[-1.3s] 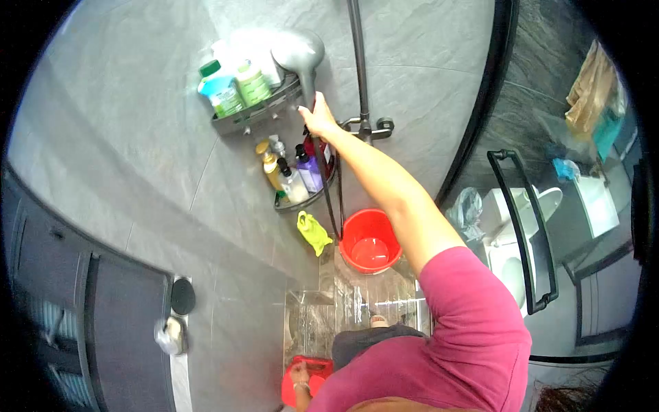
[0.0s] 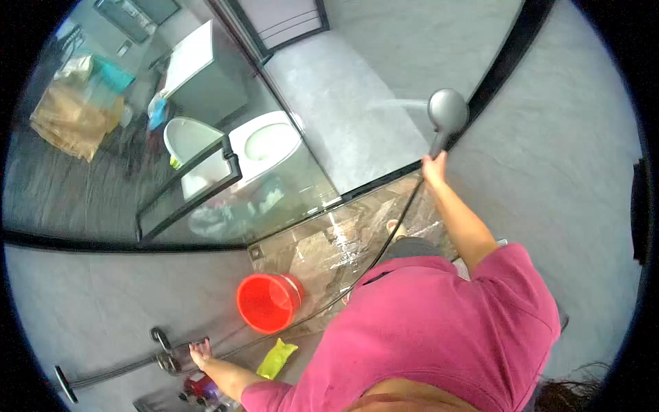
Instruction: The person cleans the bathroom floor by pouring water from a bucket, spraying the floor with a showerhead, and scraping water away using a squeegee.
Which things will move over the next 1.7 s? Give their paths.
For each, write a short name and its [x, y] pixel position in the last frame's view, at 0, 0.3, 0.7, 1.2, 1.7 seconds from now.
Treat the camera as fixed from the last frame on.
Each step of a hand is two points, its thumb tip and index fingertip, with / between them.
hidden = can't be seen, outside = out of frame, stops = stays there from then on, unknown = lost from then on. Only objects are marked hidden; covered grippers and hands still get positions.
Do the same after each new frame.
gray handheld showerhead: [446, 116] [452, 120] [462, 132] [459, 103] [452, 77]
dark metal faucet lever: [195, 344] [186, 349] [181, 347] [203, 342] [203, 342]
left hand: [186, 342]/[190, 337] [195, 347]/[194, 350] [192, 346]/[191, 339] [294, 274]/[297, 276] [327, 239]/[325, 244]
right hand: [426, 158]/[436, 153] [426, 155]/[428, 154] [425, 160]/[425, 157] [429, 129]/[438, 126] [429, 96]/[434, 96]

